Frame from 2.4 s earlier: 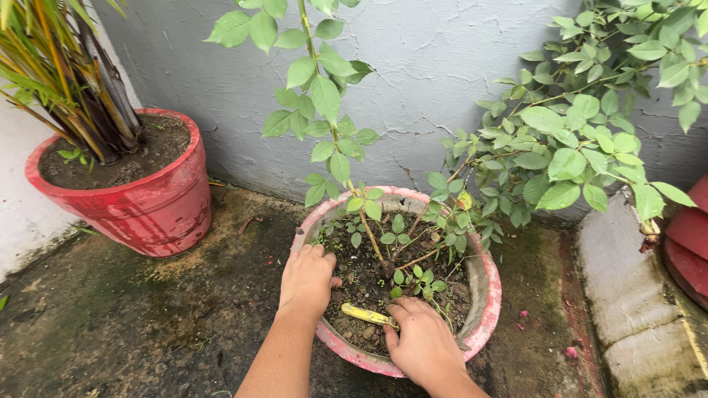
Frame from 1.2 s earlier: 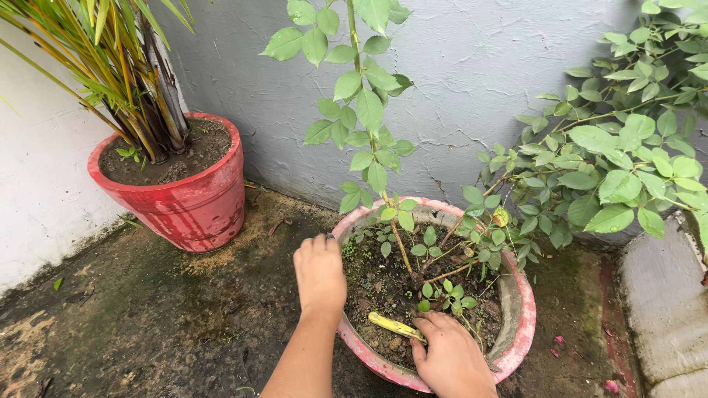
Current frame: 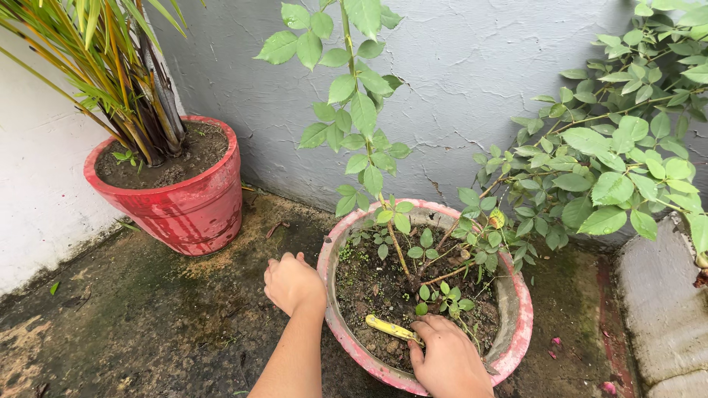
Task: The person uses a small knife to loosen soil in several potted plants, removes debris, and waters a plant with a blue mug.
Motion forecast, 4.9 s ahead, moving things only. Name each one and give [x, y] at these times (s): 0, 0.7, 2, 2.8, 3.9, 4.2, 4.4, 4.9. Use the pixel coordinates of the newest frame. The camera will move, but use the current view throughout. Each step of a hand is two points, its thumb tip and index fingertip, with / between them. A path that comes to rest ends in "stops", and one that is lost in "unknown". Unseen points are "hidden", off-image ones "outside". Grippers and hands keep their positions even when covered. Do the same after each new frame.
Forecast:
left hand: [299, 254]/[294, 262] [346, 270]/[358, 245] [337, 263]/[337, 251] [323, 255]/[317, 250] [342, 275]/[347, 272] [303, 245]/[300, 242] [288, 271]/[278, 264] [334, 275]/[343, 265]

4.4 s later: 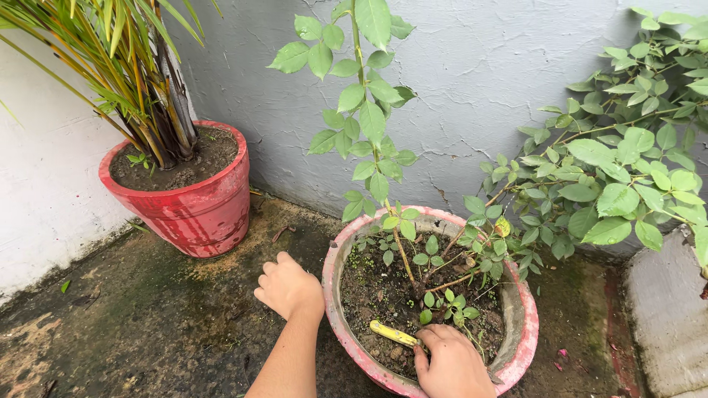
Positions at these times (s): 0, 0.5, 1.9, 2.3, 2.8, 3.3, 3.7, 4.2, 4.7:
left hand: [297, 274]/[288, 267] [342, 279]/[351, 270] [329, 273]/[334, 256] [341, 298]/[347, 291] [317, 255]/[316, 245] [329, 268]/[335, 245] [360, 281]/[365, 272] [349, 271]/[355, 258] [361, 273]/[368, 262]

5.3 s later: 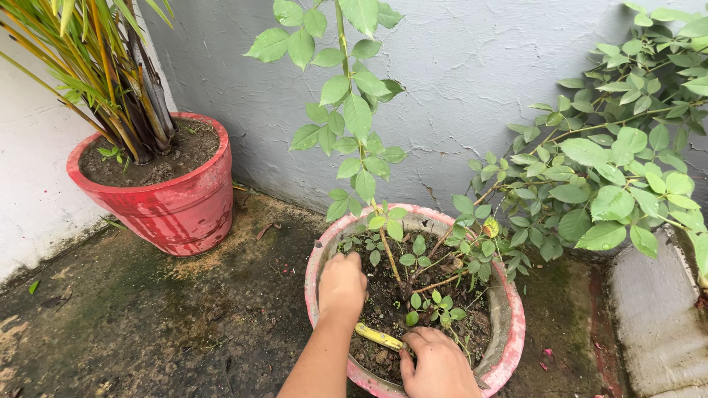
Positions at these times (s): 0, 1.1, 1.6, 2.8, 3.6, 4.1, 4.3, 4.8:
small knife with yellow handle: [395, 344] [394, 346] [411, 370] outside stops
left hand: [352, 270]/[353, 266] [352, 269]/[345, 265] [351, 290]/[347, 269] [392, 338]/[373, 302] [394, 340]/[381, 301] [401, 327]/[406, 313] [409, 366]/[415, 345] [398, 347]/[403, 347]
right hand: [406, 353]/[406, 334] [408, 351]/[407, 334] [407, 349]/[408, 336] [497, 308]/[493, 299] [488, 283]/[493, 267] [467, 337]/[463, 324] [436, 371]/[429, 349] [434, 351]/[431, 347]

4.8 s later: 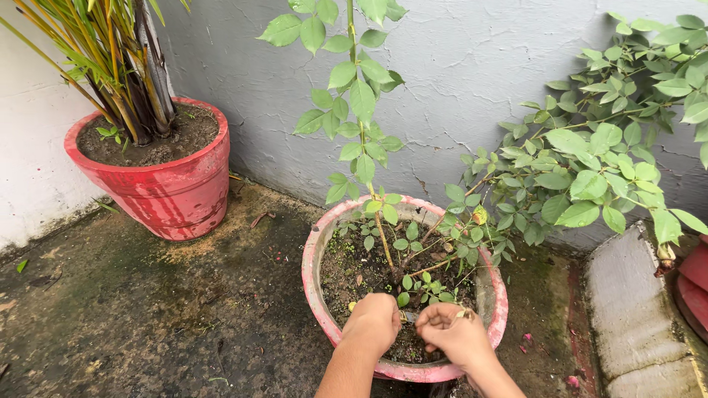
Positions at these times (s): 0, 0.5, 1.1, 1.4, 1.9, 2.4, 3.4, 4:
left hand: [389, 328]/[393, 329] [390, 344]/[391, 333] [376, 343]/[386, 328] [370, 308]/[377, 299] [383, 337]/[389, 328] [365, 317]/[372, 305] [342, 301]/[338, 293] [337, 293]/[332, 293]
right hand: [422, 333]/[420, 329] [416, 350]/[415, 342] [406, 341]/[399, 331] [420, 330]/[415, 323] [424, 352]/[420, 346] [402, 346]/[396, 336] [366, 291]/[363, 280] [347, 261]/[343, 248]

